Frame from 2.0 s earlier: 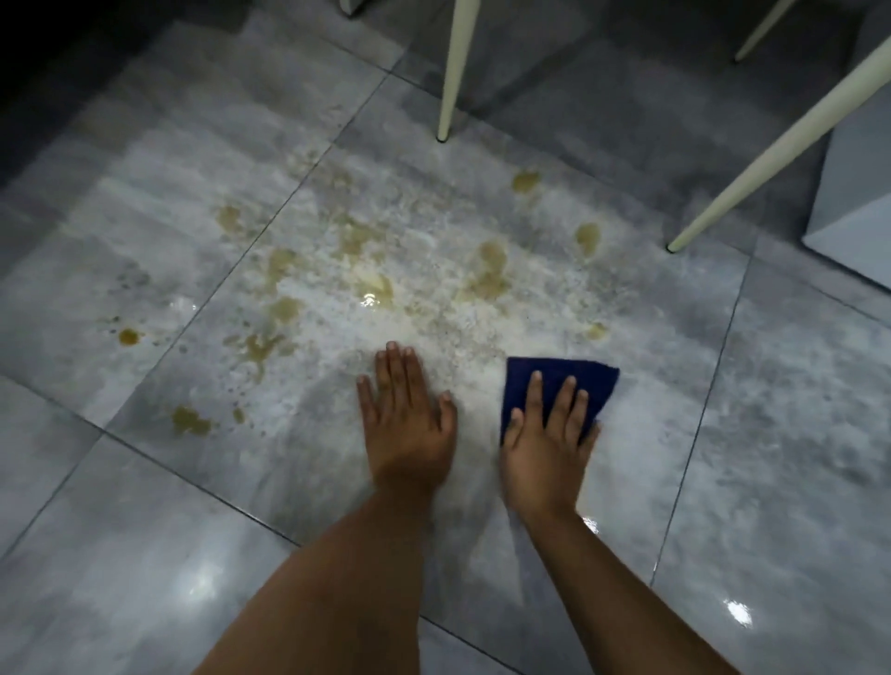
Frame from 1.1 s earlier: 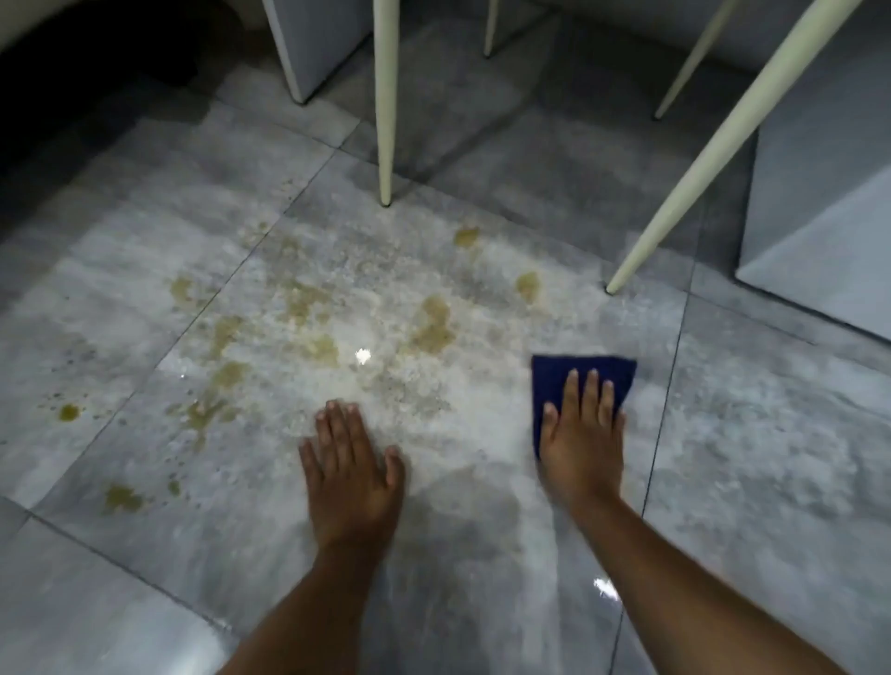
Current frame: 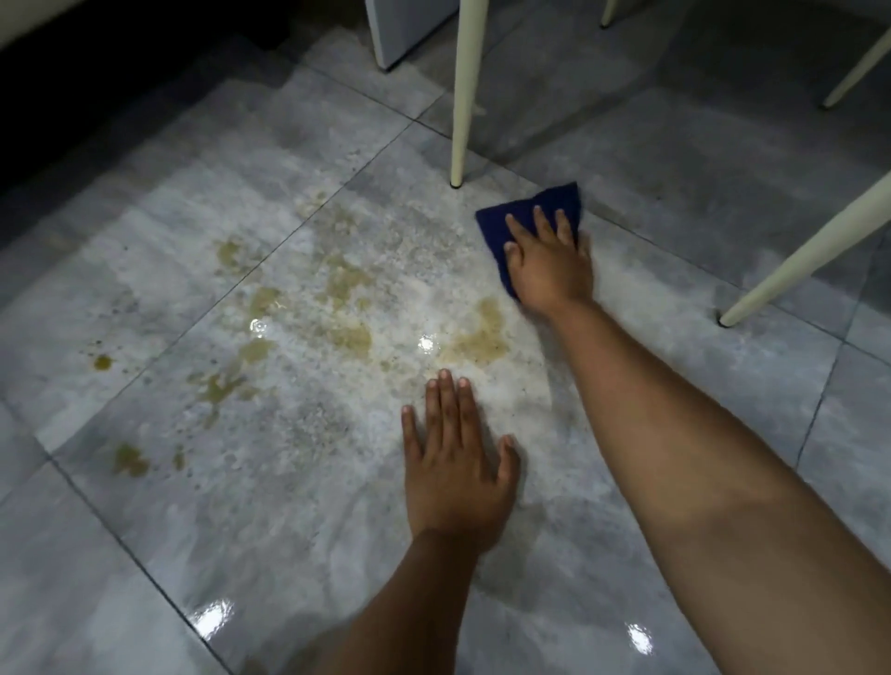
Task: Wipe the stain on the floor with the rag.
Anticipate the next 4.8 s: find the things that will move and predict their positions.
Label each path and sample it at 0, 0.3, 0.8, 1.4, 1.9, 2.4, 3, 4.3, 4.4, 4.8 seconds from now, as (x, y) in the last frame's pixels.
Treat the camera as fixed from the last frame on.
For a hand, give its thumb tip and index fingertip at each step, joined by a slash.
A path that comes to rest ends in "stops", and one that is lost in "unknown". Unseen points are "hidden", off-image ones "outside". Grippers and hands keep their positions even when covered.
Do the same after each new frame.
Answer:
dark blue rag: (533, 234) (615, 302) (615, 375) (598, 435) (486, 304) (522, 310) (706, 529) (549, 530) (627, 584) (539, 531)
left hand: (502, 436)/(455, 380) (504, 436)/(457, 378) (502, 438)/(455, 378) (416, 481)/(383, 420) (417, 486)/(385, 422) (418, 484)/(382, 415) (426, 490)/(380, 420) (361, 562)/(340, 481) stops
right hand: (514, 243)/(516, 217) (586, 308)/(605, 280) (589, 385)/(608, 350) (569, 449)/(590, 410) (468, 324)/(468, 290) (499, 323)/(506, 288) (672, 520)/(709, 490) (514, 540)/(543, 493) (587, 589)/(623, 548) (503, 543)/(533, 496)

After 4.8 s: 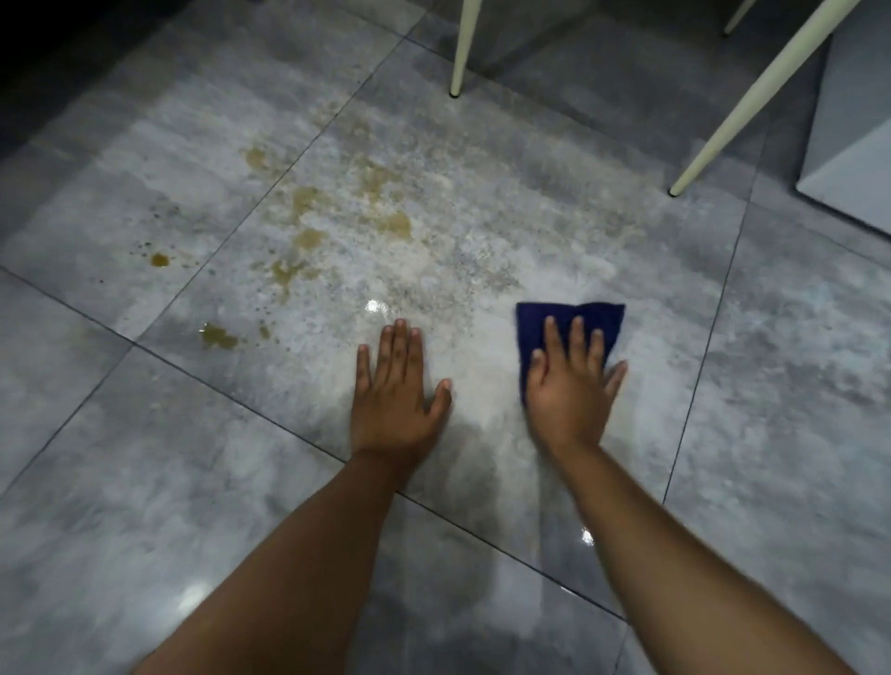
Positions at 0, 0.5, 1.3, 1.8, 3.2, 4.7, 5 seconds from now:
dark blue rag: (567, 342) (564, 332) (641, 368) (622, 324) (587, 372) (617, 478) (585, 419)
right hand: (542, 355)/(557, 323) (538, 342)/(555, 312) (614, 373)/(633, 353) (598, 328)/(616, 304) (556, 379)/(581, 352) (585, 486)/(605, 460) (552, 432)/(568, 396)

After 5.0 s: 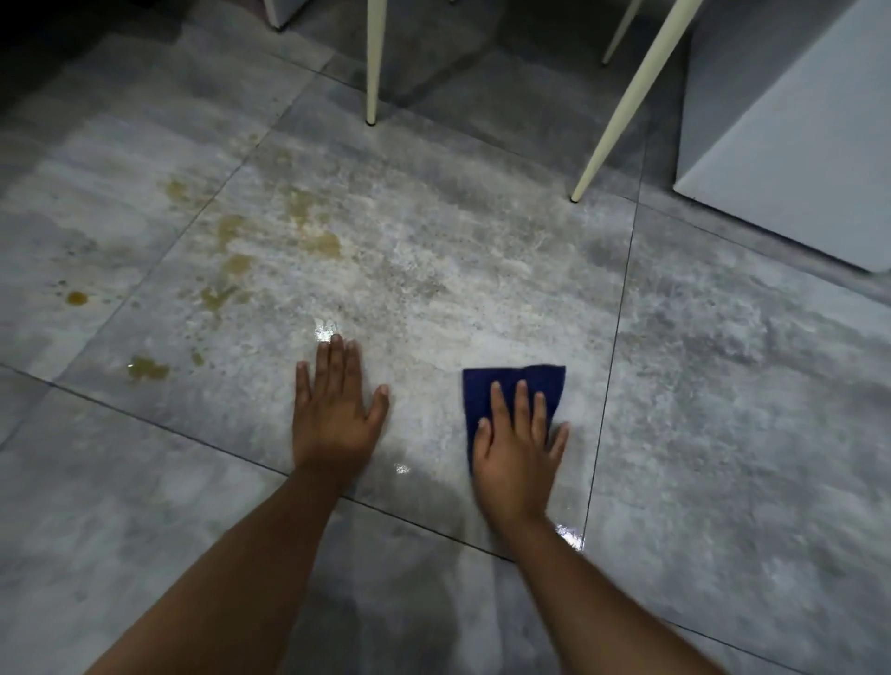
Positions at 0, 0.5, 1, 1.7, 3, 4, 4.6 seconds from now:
dark blue rag: (512, 409) (508, 389) (512, 386) (507, 417) (179, 433) (86, 326) (83, 211)
left hand: (381, 388)/(345, 347) (375, 391)/(341, 349) (375, 391)/(341, 350) (322, 406)/(290, 368) outside outside outside
right hand: (484, 424)/(496, 390) (486, 405)/(497, 371) (487, 400)/(502, 368) (477, 434)/(491, 408) (153, 479)/(154, 435) (71, 354)/(55, 318) (64, 227)/(56, 199)

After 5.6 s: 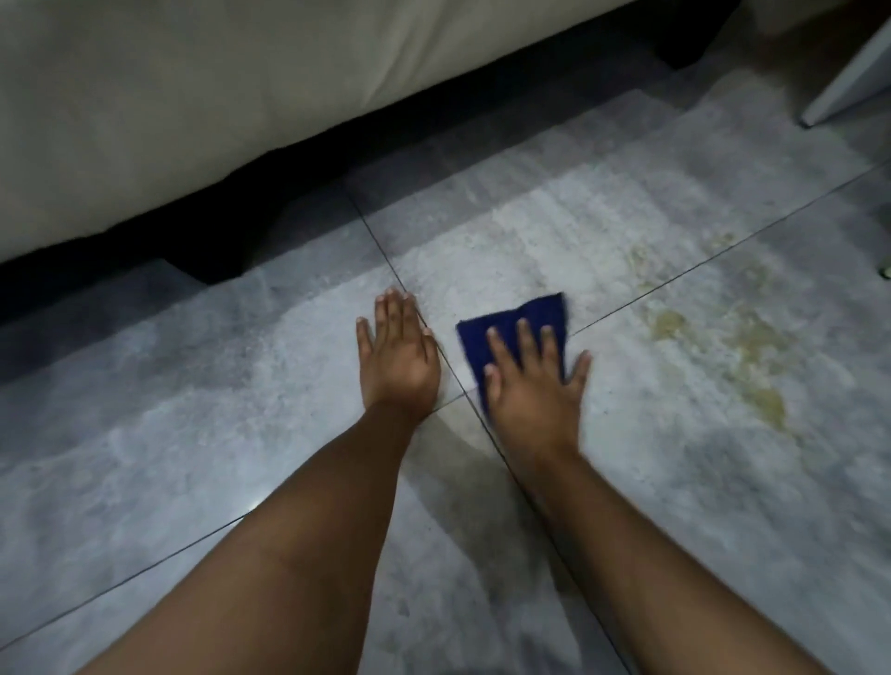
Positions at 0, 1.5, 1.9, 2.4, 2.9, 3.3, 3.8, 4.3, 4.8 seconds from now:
dark blue rag: (517, 348) (737, 336) (713, 302) (691, 257) (796, 359) (789, 380) (809, 493) (659, 548) (756, 588)
left hand: (422, 329)/(402, 292) (606, 337)/(573, 287) (608, 338)/(574, 287) (608, 337)/(573, 287) (605, 340)/(573, 290) (610, 340)/(573, 289) (605, 350)/(582, 303) (542, 415)/(533, 363) (571, 420)/(563, 361)
right hand: (496, 367)/(500, 328) (707, 336)/(725, 307) (689, 304)/(700, 277) (669, 255)/(676, 231) (764, 354)/(787, 332) (757, 379)/(777, 353) (772, 487)/(796, 454) (620, 562)/(642, 517) (715, 594)/(747, 553)

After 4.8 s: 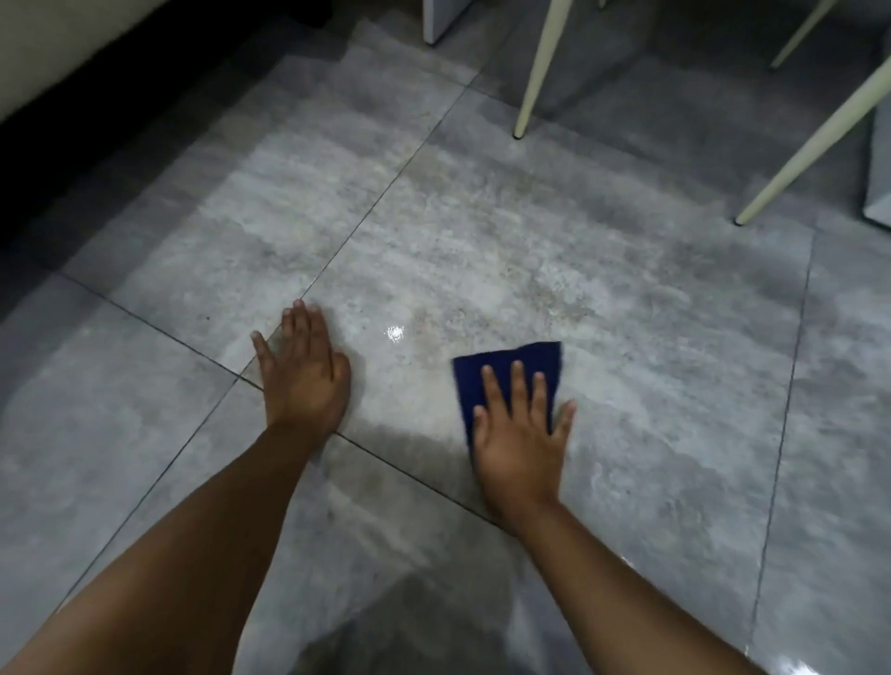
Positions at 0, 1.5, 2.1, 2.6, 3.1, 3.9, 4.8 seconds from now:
dark blue rag: (508, 390) (462, 133) (451, 189) (553, 209) (597, 205) (542, 203) (549, 204)
left hand: (334, 350)/(309, 308) (390, 202)/(349, 172) (390, 202)/(350, 174) (455, 236)/(425, 202) stops
right hand: (486, 411)/(497, 371) (440, 136)/(449, 116) (430, 199)/(432, 178) (537, 214)/(543, 192) (575, 208)/(588, 192) (520, 207)/(530, 187) (526, 207)/(535, 189)

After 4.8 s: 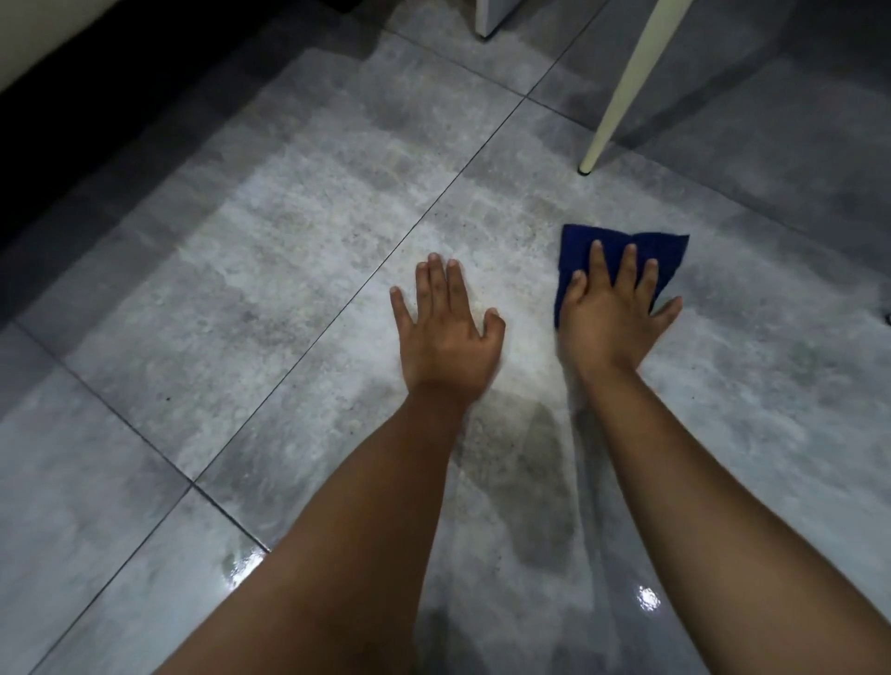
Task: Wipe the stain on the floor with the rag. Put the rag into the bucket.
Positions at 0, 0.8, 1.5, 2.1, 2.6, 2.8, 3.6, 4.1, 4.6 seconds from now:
dark blue rag: (617, 271) (615, 286) (750, 258) (821, 536) outside outside outside outside outside
left hand: (487, 310)/(444, 261) (497, 308)/(445, 259) (500, 307)/(446, 259) (511, 329)/(467, 277) (652, 540)/(617, 452) (657, 542)/(621, 450) outside/(819, 639) outside outside
right hand: (584, 275)/(600, 247) (580, 293)/(601, 261) (715, 248)/(746, 229) (770, 521)/(817, 498) outside outside outside outside outside

